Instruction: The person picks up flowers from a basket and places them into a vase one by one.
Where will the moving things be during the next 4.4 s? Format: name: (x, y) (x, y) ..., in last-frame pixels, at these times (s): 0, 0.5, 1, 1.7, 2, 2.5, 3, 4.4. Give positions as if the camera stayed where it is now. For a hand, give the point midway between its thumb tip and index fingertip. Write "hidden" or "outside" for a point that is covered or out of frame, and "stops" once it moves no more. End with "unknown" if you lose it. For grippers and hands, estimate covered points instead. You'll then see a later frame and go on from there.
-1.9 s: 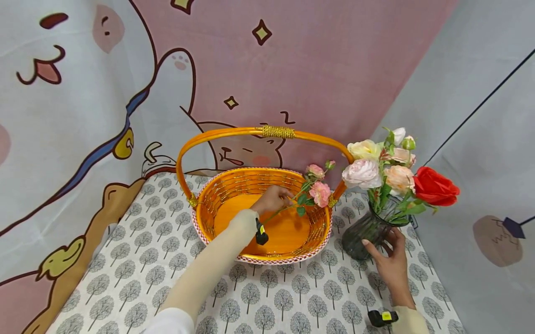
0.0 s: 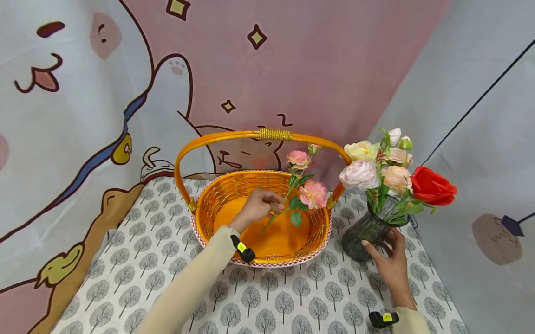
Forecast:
pink rose sprig: (301, 183) (302, 188) (313, 192) (354, 185) (385, 187) (422, 173) (434, 156) (418, 162)
left hand: (290, 205) (291, 212) (303, 214) (336, 216) (360, 219) (399, 208) (414, 189) (404, 190)

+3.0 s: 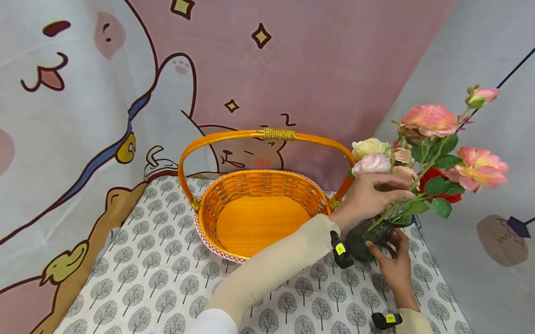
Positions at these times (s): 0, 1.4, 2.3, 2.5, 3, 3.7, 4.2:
pink rose sprig: (440, 156) (423, 163) (413, 182) (410, 184) (413, 189) stops
left hand: (419, 190) (409, 190) (403, 204) (401, 207) (400, 214) (393, 215) (361, 207)

